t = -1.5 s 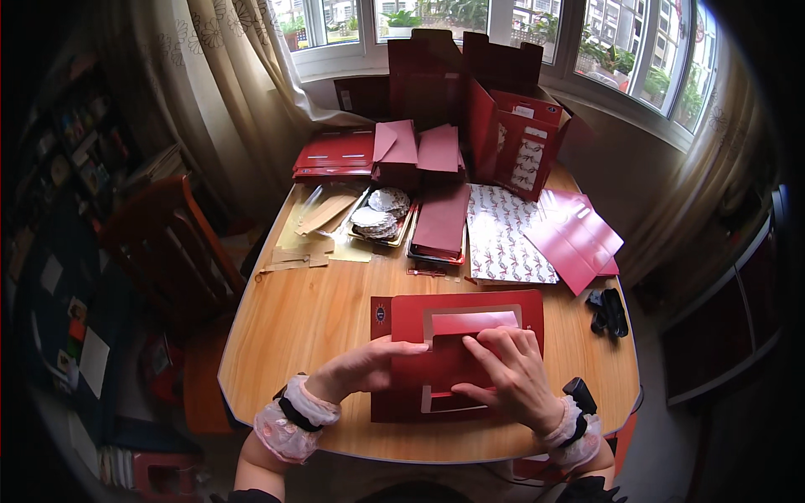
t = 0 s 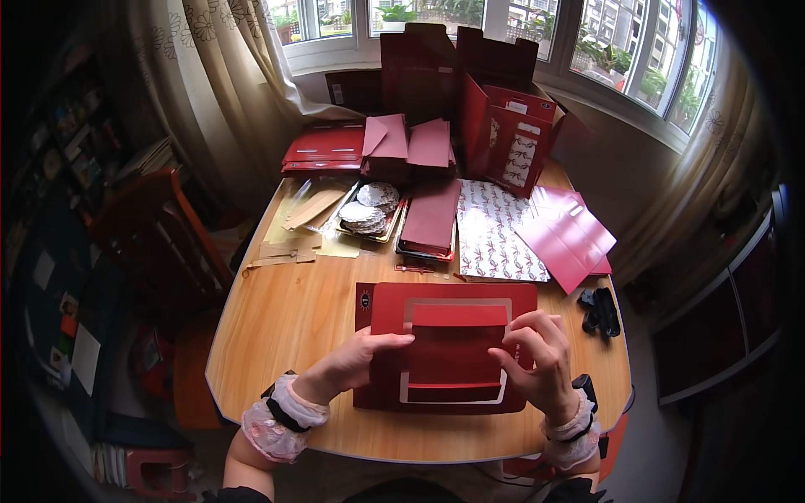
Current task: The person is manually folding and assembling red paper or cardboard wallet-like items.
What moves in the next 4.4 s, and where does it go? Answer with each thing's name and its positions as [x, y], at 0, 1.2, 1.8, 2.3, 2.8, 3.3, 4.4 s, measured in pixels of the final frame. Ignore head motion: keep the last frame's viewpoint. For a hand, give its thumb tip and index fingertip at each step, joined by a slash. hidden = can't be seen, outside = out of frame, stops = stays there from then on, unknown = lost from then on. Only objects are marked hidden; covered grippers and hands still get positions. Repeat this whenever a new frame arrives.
red die-cut cardboard wallet sleeve: [449, 348] [440, 363] [437, 372] stops
left hand: [410, 341]/[426, 327] [419, 363]/[427, 342] [421, 363]/[427, 347] [422, 367]/[430, 351] [423, 366]/[427, 353] [420, 364]/[428, 359] [411, 356]/[417, 345]
right hand: [491, 355]/[507, 345] [483, 356]/[499, 298] [480, 367]/[478, 318] [473, 374]/[474, 351] [470, 376]/[473, 358] [468, 373]/[472, 370] [481, 371]/[485, 363]

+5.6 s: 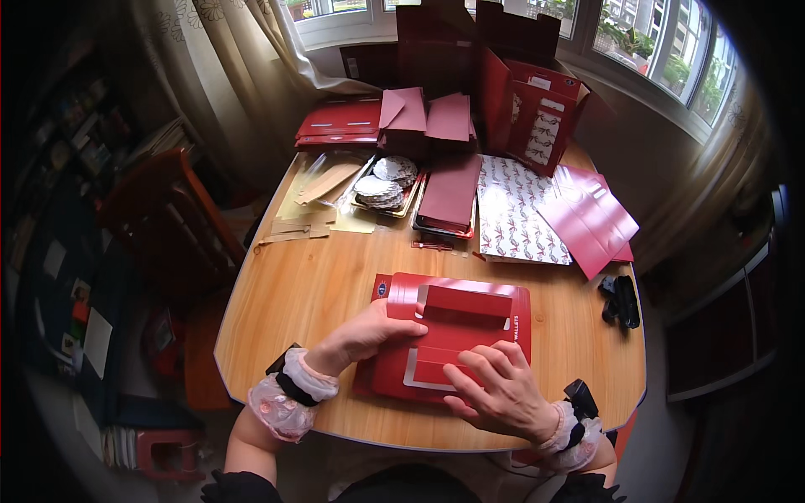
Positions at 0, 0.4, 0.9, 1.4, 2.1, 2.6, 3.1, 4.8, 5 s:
left hand: [425, 328]/[429, 311] [428, 334]/[432, 314] [431, 339]/[434, 317] [434, 345]/[435, 323] [411, 360]/[429, 325] [429, 366]/[446, 349] [428, 360]/[441, 341] [402, 307]/[387, 303] [399, 295]/[388, 298]
right hand: [453, 395]/[448, 369] [470, 378]/[457, 352] [469, 372]/[460, 351] [483, 369]/[465, 353] [484, 367]/[467, 345] [489, 372]/[477, 347] [497, 364]/[490, 348] [481, 371]/[486, 360] [478, 368]/[486, 345]

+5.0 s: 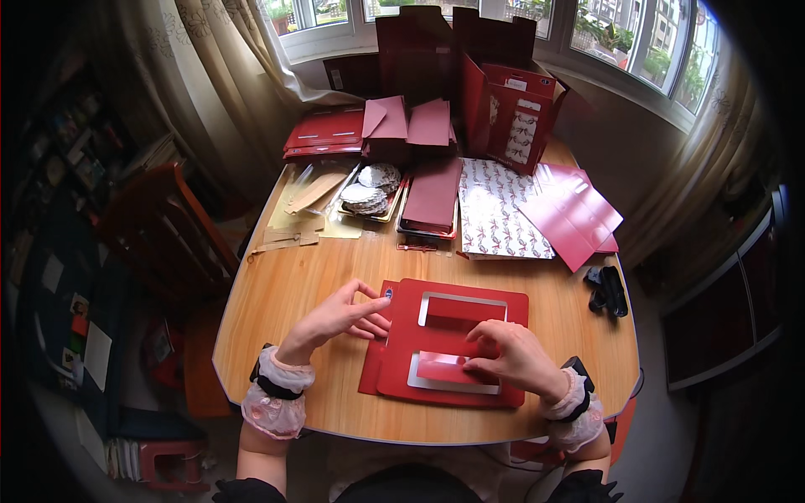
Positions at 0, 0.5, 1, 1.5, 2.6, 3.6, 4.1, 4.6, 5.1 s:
red die-cut cardboard wallet sleeve: [449, 342] [456, 345] [467, 347] [461, 336] [448, 344] [445, 347] [444, 349] [442, 347] [447, 333]
left hand: [385, 298]/[376, 302] [398, 311]/[414, 315] [433, 332]/[447, 328] [428, 327]/[440, 317] [419, 323]/[437, 323] [409, 315]/[430, 318] [409, 315]/[428, 317] [406, 316]/[426, 318] [384, 284]/[421, 302]
right hand: [465, 365]/[473, 343] [468, 369]/[472, 329] [472, 369]/[472, 322] [469, 364]/[469, 314] [454, 367]/[458, 324] [453, 369]/[460, 324] [456, 369]/[460, 327] [477, 352]/[483, 311] [486, 345]/[495, 309]

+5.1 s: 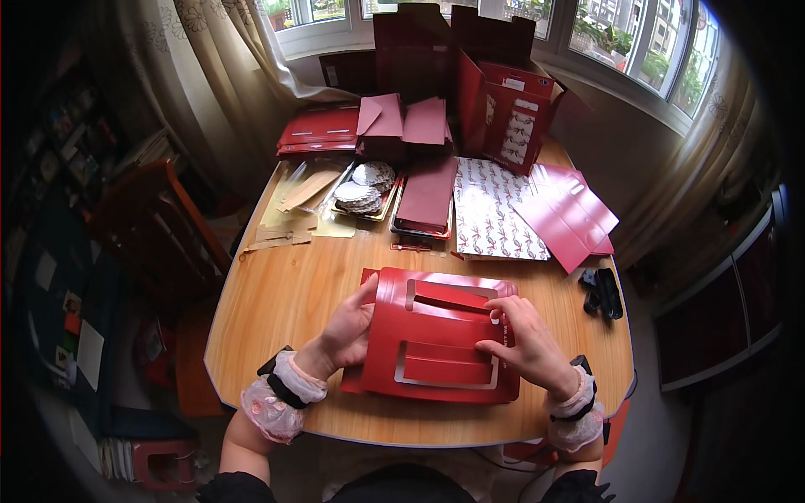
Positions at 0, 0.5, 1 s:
red die-cut cardboard wallet sleeve: [440, 333] [440, 322] [443, 314]
left hand: [376, 283]/[414, 302] [382, 303]/[414, 306] [376, 296]/[407, 297]
right hand: [480, 346]/[489, 310] [483, 342]/[488, 296] [506, 314]/[514, 271]

